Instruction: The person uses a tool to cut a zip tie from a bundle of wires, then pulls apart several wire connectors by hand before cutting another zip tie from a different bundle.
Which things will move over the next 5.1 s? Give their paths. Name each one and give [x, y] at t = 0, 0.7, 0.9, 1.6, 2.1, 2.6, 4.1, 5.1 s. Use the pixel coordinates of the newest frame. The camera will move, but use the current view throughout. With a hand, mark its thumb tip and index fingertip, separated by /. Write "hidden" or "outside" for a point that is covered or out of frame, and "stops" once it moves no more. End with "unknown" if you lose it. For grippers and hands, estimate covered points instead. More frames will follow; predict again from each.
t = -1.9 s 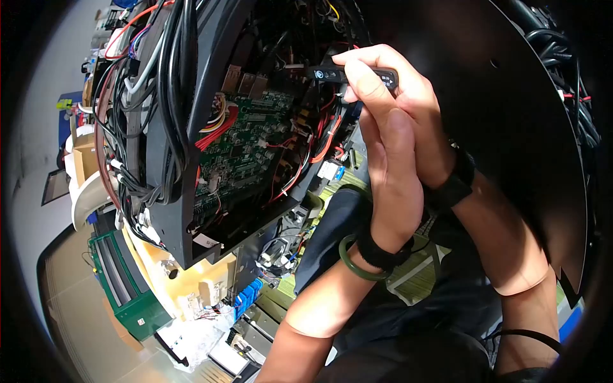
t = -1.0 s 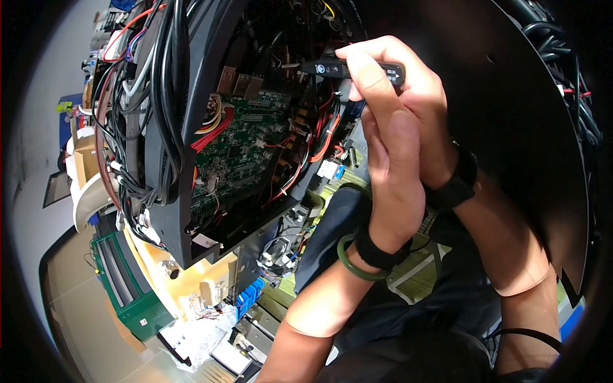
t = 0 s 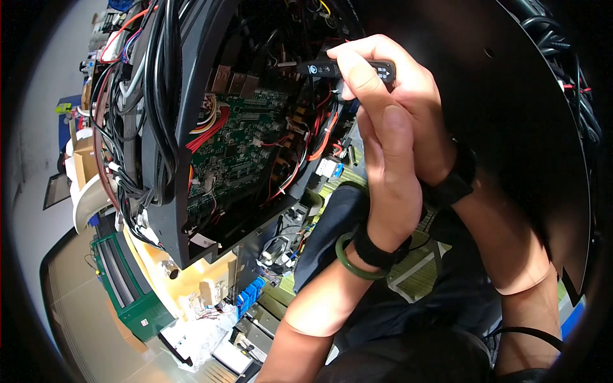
black pen-style voltage tester: [340, 69] [343, 67] [343, 67] [342, 68] [339, 70] [357, 78] hidden [402, 134]
left hand: [376, 107]/[402, 88] [385, 104]/[403, 96] [381, 104]/[401, 95] [377, 104]/[403, 97] [382, 106]/[385, 89] [392, 116]/[383, 100] [382, 177]/[318, 151] [337, 157]/[329, 149]

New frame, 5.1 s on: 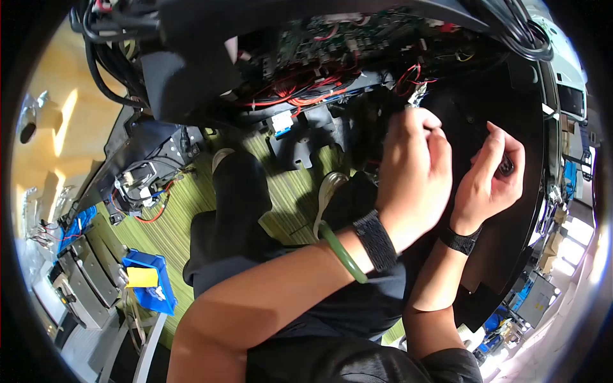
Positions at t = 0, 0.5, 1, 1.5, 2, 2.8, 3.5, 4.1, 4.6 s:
black pen-style voltage tester: [504, 166] [533, 169] [559, 184] [563, 218] [503, 187] [518, 243] [517, 235] [514, 231] [510, 227]
wire bundle with white connectors: [418, 93] [418, 93] [415, 91] [416, 116] [419, 107] [412, 100] [406, 96] [405, 94] [409, 100]
left hand: [439, 136]/[432, 125] [461, 97]/[450, 62] [471, 109]/[464, 108] [483, 168]/[478, 156] [495, 158]/[484, 140] [500, 135]/[494, 135] [493, 126]/[483, 135] [491, 120]/[480, 134] [495, 124]/[479, 135]
right hand: [498, 130]/[490, 127] [549, 191]/[541, 175] [556, 207]/[559, 186] [562, 241]/[563, 212] [512, 214]/[506, 198] [521, 258]/[524, 240] [512, 241]/[524, 229] [513, 233]/[521, 227] [515, 233]/[519, 222]

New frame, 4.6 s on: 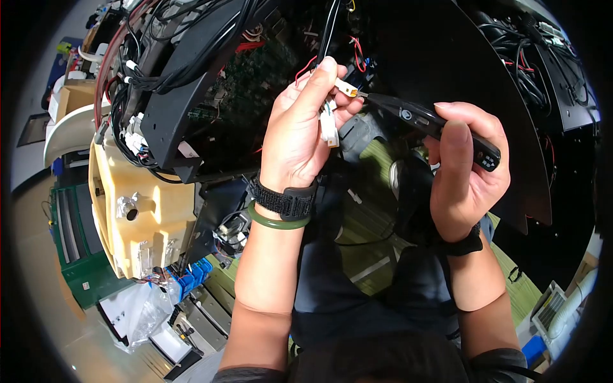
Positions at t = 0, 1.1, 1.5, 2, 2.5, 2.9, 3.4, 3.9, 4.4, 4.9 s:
black pen-style voltage tester: [428, 123] [453, 111] [446, 110] [397, 82] [398, 98] [411, 86] [379, 119] [391, 104] [400, 112] [395, 120]
wire bundle with white connectors: [326, 84] [324, 90] [321, 88] [327, 84] [300, 73] [320, 92] [290, 68] [310, 77] [280, 77] [296, 79]
left hand: [321, 59]/[344, 71] [330, 88]/[347, 72] [307, 75]/[340, 71] [330, 77]/[339, 71] [306, 68]/[317, 72] [357, 100]/[352, 98] [301, 58]/[312, 63] [337, 74]/[347, 70] [304, 64]/[316, 62] [316, 70]/[334, 64]
right hand: [446, 125]/[447, 107] [489, 111]/[469, 94] [483, 112]/[460, 94] [376, 67]/[364, 74] [373, 61]/[364, 64] [391, 44]/[378, 48] [341, 131]/[348, 139] [361, 95]/[348, 111] [372, 93]/[361, 123] [376, 86]/[360, 120]

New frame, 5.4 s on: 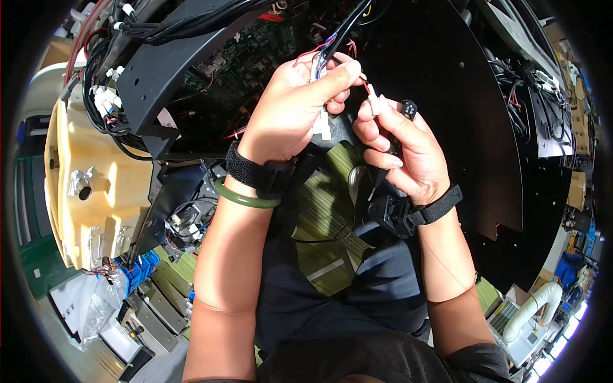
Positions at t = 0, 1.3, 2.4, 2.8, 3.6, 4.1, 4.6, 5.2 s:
black pen-style voltage tester: [397, 139] [402, 131] [374, 135] [386, 136] [396, 128] [394, 127] [389, 128] [389, 127]
wire bundle with white connectors: [321, 69] [317, 62] [339, 75] [337, 75] [333, 75] [329, 74] [330, 74] [337, 75]
left hand: [354, 67]/[357, 72] [343, 55]/[356, 49] [335, 60]/[343, 55] [322, 52]/[333, 53] [339, 54]/[350, 64] [329, 51]/[343, 61] [332, 51]/[346, 61] [342, 56]/[349, 59]
right hand: [388, 99]/[361, 112] [349, 124]/[358, 115] [332, 130]/[338, 131] [350, 123]/[339, 119] [347, 123]/[350, 110] [363, 108]/[343, 107] [359, 109]/[343, 106] [345, 124]/[347, 117]

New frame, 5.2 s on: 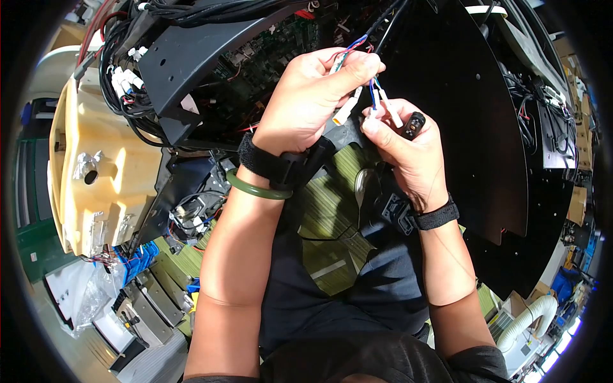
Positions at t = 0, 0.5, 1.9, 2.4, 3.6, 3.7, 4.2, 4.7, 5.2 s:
black pen-style voltage tester: [410, 130] [412, 131] [400, 128] [401, 129] [401, 130] [404, 129] [412, 134] [445, 123] [435, 126]
wire bundle with white connectors: [365, 77] [365, 77] [372, 84] [370, 82] [370, 82] [373, 84] [352, 63] [337, 53] [335, 55]
left hand: [372, 59]/[377, 63] [374, 60]/[379, 67] [388, 78]/[386, 81] [386, 72]/[387, 74] [390, 83]/[385, 82] [391, 90]/[386, 89] [352, 49]/[356, 65] [327, 41]/[338, 56] [326, 41]/[337, 53]
right hand: [369, 124]/[371, 118] [366, 124]/[372, 109] [370, 119]/[364, 117] [362, 127]/[366, 121] [359, 125]/[371, 130] [362, 125]/[373, 130] [431, 96]/[401, 94] [463, 134]/[450, 115] [451, 132]/[450, 118]

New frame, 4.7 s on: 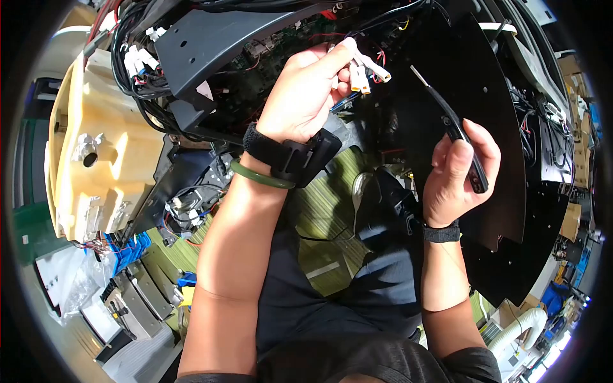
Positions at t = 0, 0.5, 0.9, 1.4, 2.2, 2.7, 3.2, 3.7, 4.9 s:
black pen-style voltage tester: [455, 130] [446, 133] [440, 129] [437, 121] [437, 121] [439, 118] [435, 139] [426, 130] [426, 125]
right hand: [471, 141]/[459, 123] [460, 139]/[459, 126] [455, 138]/[452, 122] [427, 132]/[442, 113] [429, 129]/[443, 113] [431, 128]/[445, 111] [429, 148]/[444, 131] [415, 142]/[431, 122] [415, 136]/[432, 118]

